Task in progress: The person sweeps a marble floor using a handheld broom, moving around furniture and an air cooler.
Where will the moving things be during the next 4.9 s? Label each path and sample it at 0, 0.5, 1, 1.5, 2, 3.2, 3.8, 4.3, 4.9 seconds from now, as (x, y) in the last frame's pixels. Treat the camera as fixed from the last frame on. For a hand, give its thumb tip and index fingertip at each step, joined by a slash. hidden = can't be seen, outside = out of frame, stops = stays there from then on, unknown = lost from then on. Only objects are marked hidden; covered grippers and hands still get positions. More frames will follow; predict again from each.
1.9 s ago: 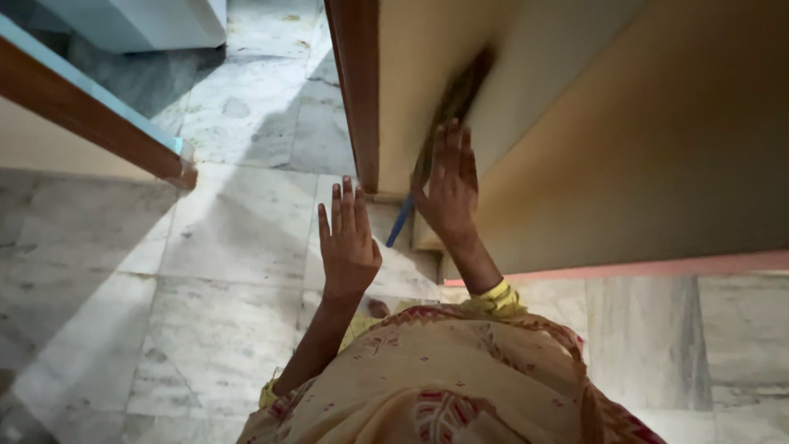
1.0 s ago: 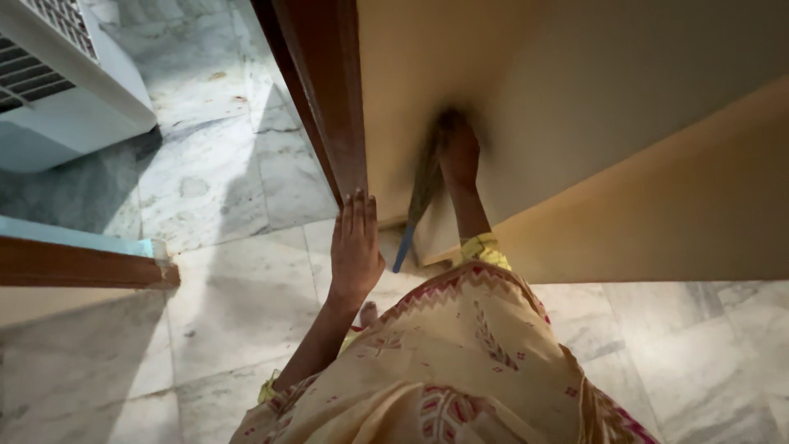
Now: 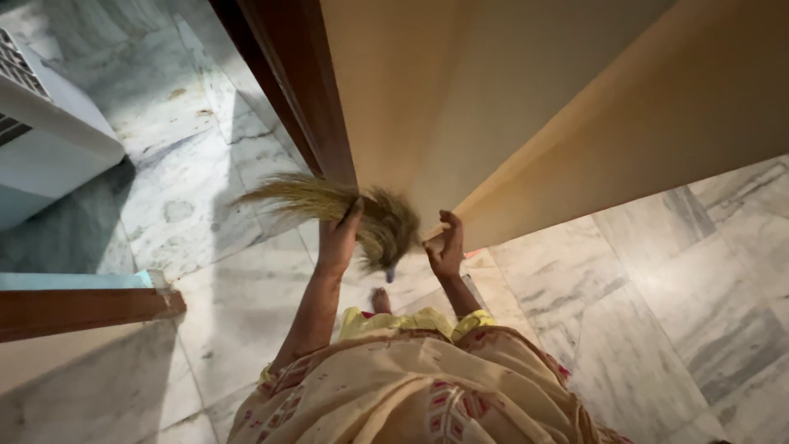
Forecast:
grass broom with blue handle: (385, 229) (408, 248) (422, 280) (410, 298) (403, 326) (479, 335) (473, 326) (463, 316) (445, 305)
left hand: (359, 204)/(360, 200) (329, 256)/(316, 233) (426, 341)/(409, 314) (454, 356)/(451, 340) (410, 359)/(401, 346) (430, 440)/(409, 411) outside/(444, 423) outside/(455, 429) outside/(445, 433)
right hand: (424, 241)/(446, 213) (420, 277)/(436, 249) (439, 331)/(453, 301) (416, 364)/(438, 316) (458, 442)/(469, 402) outside outside/(556, 431) (561, 435)/(559, 410) (531, 415)/(530, 394)

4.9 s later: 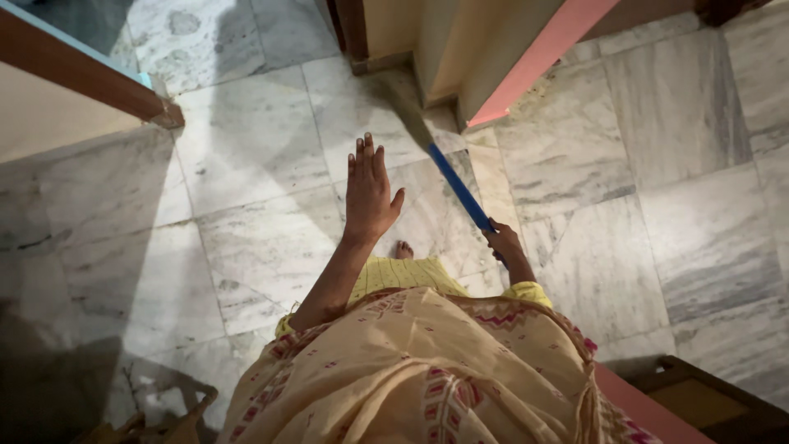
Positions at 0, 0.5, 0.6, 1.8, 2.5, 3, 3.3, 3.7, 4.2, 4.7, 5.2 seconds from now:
grass broom with blue handle: (432, 148) (421, 122) (439, 117) (418, 112) (374, 105) (325, 129) (361, 131) (303, 121) (252, 46) outside outside
left hand: (404, 189)/(378, 146) (392, 183)/(365, 139) (392, 182)/(364, 138) (374, 170)/(347, 130) (289, 159)/(254, 116) (242, 161)/(200, 121) (236, 163)/(195, 123) (218, 160)/(172, 121) (201, 128)/(159, 83) (180, 37)/outside outside
right hand: (482, 230)/(488, 218) (470, 192)/(473, 184) (460, 186)/(463, 179) (448, 186)/(458, 180) (415, 176)/(425, 167) (392, 195)/(404, 182) (370, 199)/(383, 188) (359, 200)/(372, 196) (319, 155)/(326, 154) (277, 75)/(284, 76) outside

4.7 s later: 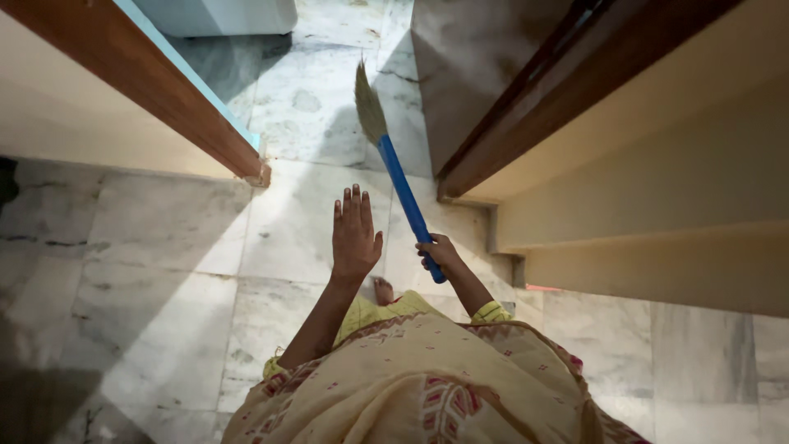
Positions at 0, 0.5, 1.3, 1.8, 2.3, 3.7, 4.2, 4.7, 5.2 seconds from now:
grass broom with blue handle: (383, 141) (347, 68) outside outside outside outside outside outside outside
left hand: (381, 233)/(364, 192) (349, 142)/(331, 93) (310, 18)/outside outside outside outside outside outside outside
right hand: (417, 245)/(419, 243) (383, 167)/(385, 166) (349, 59)/(351, 61) outside outside outside outside outside outside

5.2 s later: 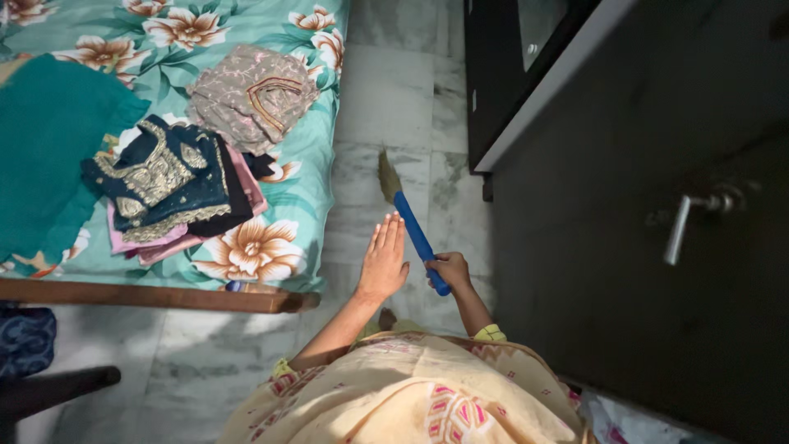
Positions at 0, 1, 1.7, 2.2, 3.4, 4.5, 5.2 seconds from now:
grass broom with blue handle: (398, 196) (387, 31) outside outside outside outside outside
left hand: (407, 264)/(399, 219) (401, 108)/(408, 93) (437, 43)/(447, 21) outside outside outside outside
right hand: (427, 263)/(427, 263) (400, 112)/(406, 107) (436, 59)/(442, 56) (447, 15)/(457, 6) outside outside outside

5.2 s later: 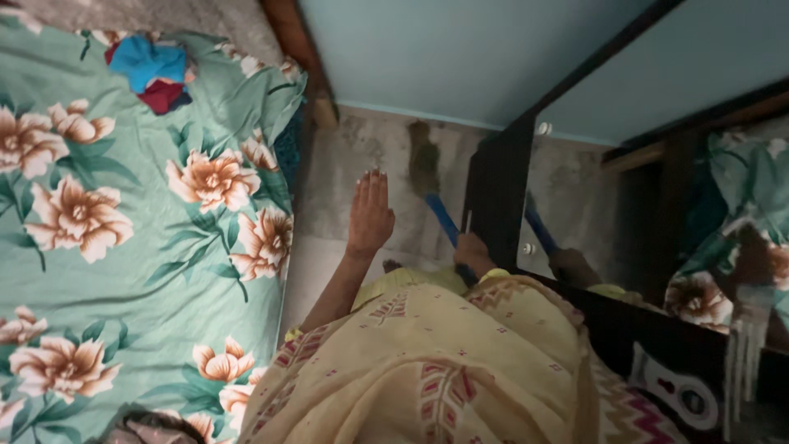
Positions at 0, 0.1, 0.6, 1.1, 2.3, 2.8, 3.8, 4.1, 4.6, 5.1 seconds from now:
grass broom with blue handle: (430, 196) (418, 197) (399, 189) (359, 173) (339, 214) (359, 200) (332, 166) (346, 171) (384, 189) (343, 246)
left hand: (385, 211)/(380, 174) (378, 205)/(370, 169) (338, 221)/(321, 188) (304, 235)/(284, 207) (307, 254)/(286, 225) (384, 274)/(380, 244) (375, 286)/(371, 273) (362, 296)/(357, 276) (356, 293)/(348, 269) (326, 296)/(296, 262)
right hand: (456, 252)/(456, 243) (460, 252)/(458, 244) (449, 231)/(439, 217) (439, 221)/(430, 205) (422, 231)/(407, 218) (382, 230)/(377, 237) (381, 222)/(375, 204) (374, 236)/(371, 215) (399, 237)/(401, 228) (374, 288)/(374, 281)

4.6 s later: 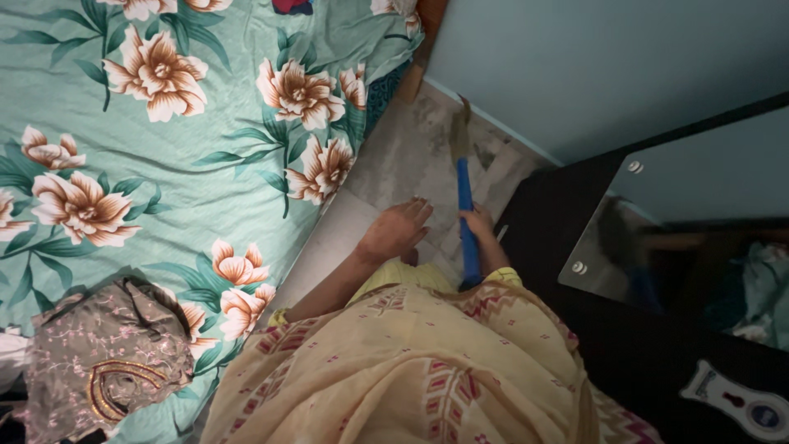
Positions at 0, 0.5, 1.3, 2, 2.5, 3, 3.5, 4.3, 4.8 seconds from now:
grass broom with blue handle: (462, 162) (405, 196) (404, 186) (385, 170) (341, 262) (349, 246) (292, 307) (288, 315) (332, 325)
left hand: (426, 232)/(429, 208) (390, 227)/(380, 183) (350, 220)/(322, 190) (333, 271)/(296, 260) (316, 320)/(280, 313) (297, 345)/(256, 349) (283, 403)/(243, 406) (317, 413)/(278, 435) (338, 401)/(304, 429)
right hand: (458, 210)/(460, 204) (420, 245)/(418, 240) (434, 228)/(435, 220) (439, 204)/(427, 181) (403, 262)/(383, 250) (405, 261)/(397, 252) (375, 278)/(353, 270) (359, 262)/(341, 261) (364, 290)/(361, 289)

